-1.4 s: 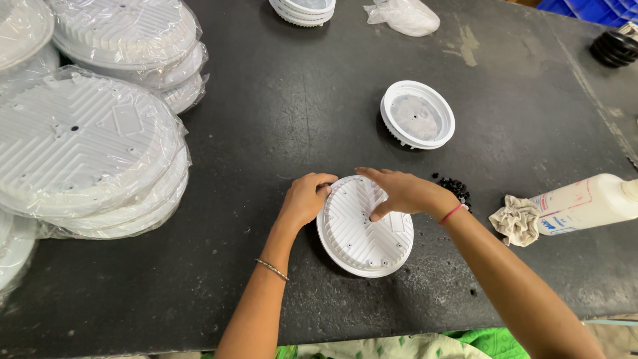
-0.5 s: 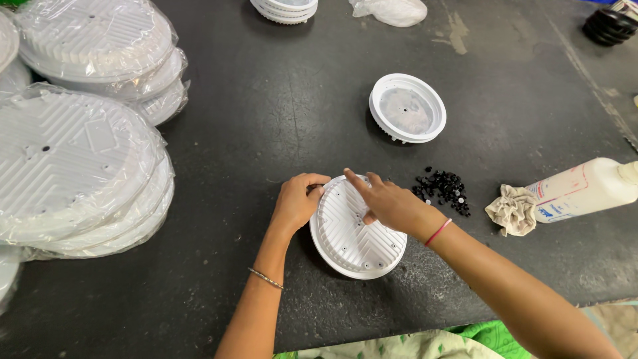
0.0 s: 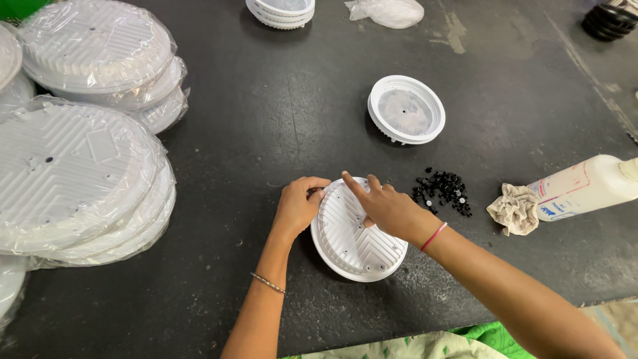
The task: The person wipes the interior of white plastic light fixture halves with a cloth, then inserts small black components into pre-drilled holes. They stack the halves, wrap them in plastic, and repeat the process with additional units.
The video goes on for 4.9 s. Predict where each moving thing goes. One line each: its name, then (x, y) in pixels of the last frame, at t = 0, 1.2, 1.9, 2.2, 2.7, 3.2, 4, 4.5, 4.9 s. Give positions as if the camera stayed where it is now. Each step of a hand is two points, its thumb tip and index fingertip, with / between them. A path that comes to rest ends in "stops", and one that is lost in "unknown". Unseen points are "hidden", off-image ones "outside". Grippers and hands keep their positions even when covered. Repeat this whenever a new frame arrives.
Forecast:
white round fixture half: (359, 229) (357, 228) (359, 228) (359, 228) (394, 260) (351, 120) (311, 144) stops
crumpled off-white cloth: (514, 208) (514, 208) (514, 208) (514, 208) (514, 208) (514, 208) (514, 208) (513, 204) (477, 204)
left hand: (322, 194)/(327, 184) (321, 192)/(327, 182) (318, 186)/(322, 177) (322, 182)/(318, 188) (304, 163)/(313, 167) (257, 150)/(269, 148) (242, 149)/(235, 144) (254, 155)/(250, 144) (364, 198)/(364, 180)
right hand: (368, 228)/(345, 174) (389, 236)/(367, 224) (443, 219)/(426, 198) (431, 260)/(419, 242) (444, 282)/(428, 271) (377, 173)/(377, 159) (431, 250)/(428, 241) (506, 203)/(515, 192) (491, 214)/(482, 201)

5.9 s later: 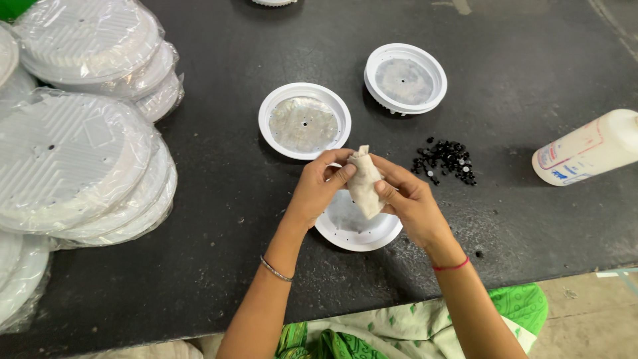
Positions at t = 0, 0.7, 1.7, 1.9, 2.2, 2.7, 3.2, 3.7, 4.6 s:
white round fixture half: (357, 213) (357, 202) (356, 203) (357, 220) (369, 232) stops
crumpled off-white cloth: (365, 182) (407, 215) (389, 269) (417, 273) (465, 247) (431, 232) (415, 209) (418, 213) (414, 208)
left hand: (354, 167)/(357, 154) (325, 161)/(321, 163) (335, 169)/(328, 160) (355, 178)/(356, 167) (401, 200)/(410, 175) (417, 269)/(395, 234) (423, 274)/(394, 219) (423, 273)/(395, 215) (425, 273)/(392, 213)
right hand: (379, 184)/(370, 160) (410, 231)/(406, 216) (401, 276)/(389, 263) (425, 273)/(417, 261) (469, 250)/(467, 231) (437, 250)/(429, 230) (425, 224)/(412, 211) stops

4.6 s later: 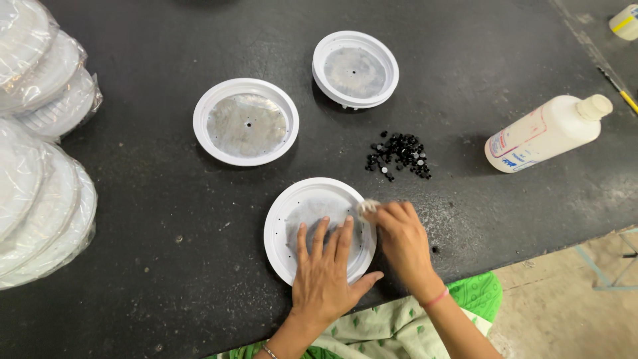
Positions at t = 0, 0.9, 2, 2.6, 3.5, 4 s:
crumpled off-white cloth: (368, 208) (369, 204) (396, 253) (285, 274) (446, 224) (473, 167)
left hand: (381, 276)/(345, 216) (385, 279)/(348, 217) (382, 302)/(356, 240) (253, 337)/(271, 317) (227, 217)/(216, 204) (300, 300)/(300, 276)
right hand: (381, 226)/(367, 213) (383, 216)/(372, 205) (401, 247)/(391, 236) (313, 268)/(295, 279) (464, 238)/(455, 227) (475, 179)/(474, 167)

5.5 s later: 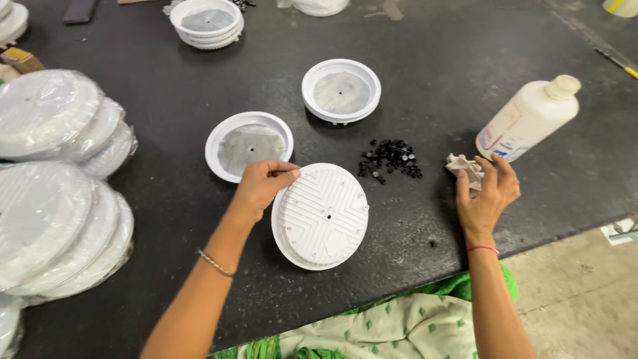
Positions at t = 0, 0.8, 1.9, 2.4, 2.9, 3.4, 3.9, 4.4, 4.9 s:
white round fixture half: (320, 216) (310, 226) (295, 229) (287, 229) (273, 226) (260, 222) (262, 226) (264, 79) (276, 81)
left hand: (300, 170)/(301, 167) (279, 191)/(283, 191) (294, 192)/(289, 190) (299, 197)/(292, 187) (302, 197)/(300, 180) (308, 200)/(301, 182) (302, 201)/(297, 171) (235, 176)/(229, 157) (211, 174)/(214, 162)
right hand: (459, 171)/(477, 155) (389, 188)/(391, 182) (329, 226)/(325, 216) (335, 220)/(329, 206) (336, 229)/(315, 164) (340, 232)/(313, 163) (370, 193)/(360, 188) (353, 111)/(351, 99) (344, 109)/(340, 103)

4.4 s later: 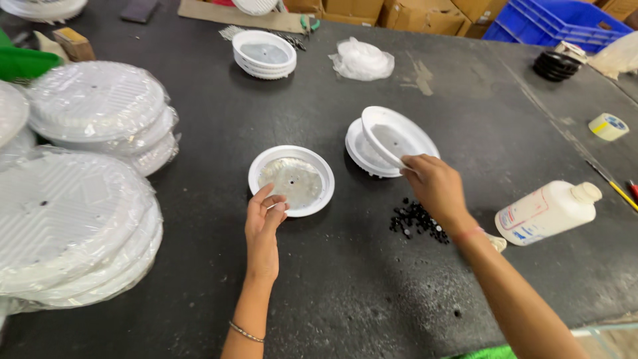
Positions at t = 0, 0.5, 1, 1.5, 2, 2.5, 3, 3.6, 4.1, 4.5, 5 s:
white round fixture half: (291, 181) (291, 181) (291, 181) (290, 179) (342, 149) (390, 113) (387, 133) (373, 128) stops
white round fixture half: (399, 140) (372, 135) (369, 145) (369, 145) (369, 145) (369, 145) hidden hidden hidden hidden hidden
plastic-wrapped pair of white fixture halves: (55, 216) (55, 216) (55, 216) (55, 216) (55, 216) (55, 216) (55, 216) (55, 216) (55, 216) (55, 216) (77, 206)
left hand: (281, 207)/(275, 185) (256, 199)/(257, 187) (241, 199)/(244, 188) (227, 200)/(232, 191) (228, 200)/(235, 191) (228, 202)/(236, 192) (226, 202)/(235, 192) (227, 203)/(233, 192) (240, 201)/(246, 193) (258, 196)/(248, 187) (22, 262)/outside
right hand: (405, 171)/(405, 159) (384, 163)/(381, 157) (365, 178)/(365, 156) (306, 219)/(298, 206) (387, 159)/(379, 155) (402, 141)/(405, 130) (382, 158)/(379, 153) (418, 151)/(426, 139) (397, 144)/(390, 145) (364, 172)/(365, 169) (219, 198)/(207, 197)

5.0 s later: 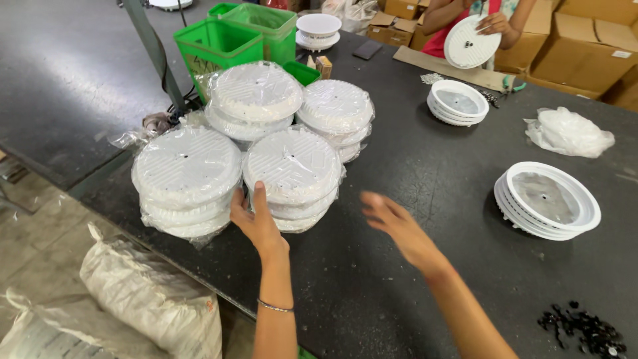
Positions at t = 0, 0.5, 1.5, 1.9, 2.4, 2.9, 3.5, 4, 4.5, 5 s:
plastic-wrapped pair of white fixture halves: (292, 167) (320, 171) (448, 277) (420, 282) (445, 293) (405, 279) (429, 298) (418, 297) (427, 301) (421, 291)
left hand: (261, 186)/(239, 186) (306, 206)/(273, 181) (457, 268)/(438, 238) (409, 237)/(412, 239) (466, 294)/(454, 250) (380, 234)/(376, 226) (436, 281)/(435, 244) (415, 287)/(414, 277) (423, 294)/(420, 262) (382, 247)/(381, 244)
right hand: (380, 202)/(366, 199) (375, 177)/(360, 171) (493, 278)/(487, 256) (477, 276)/(470, 267) (468, 251)/(456, 248) (436, 307)/(443, 269) (443, 313)/(445, 266) (433, 300)/(437, 291) (466, 298)/(462, 304) (483, 297)/(475, 296)

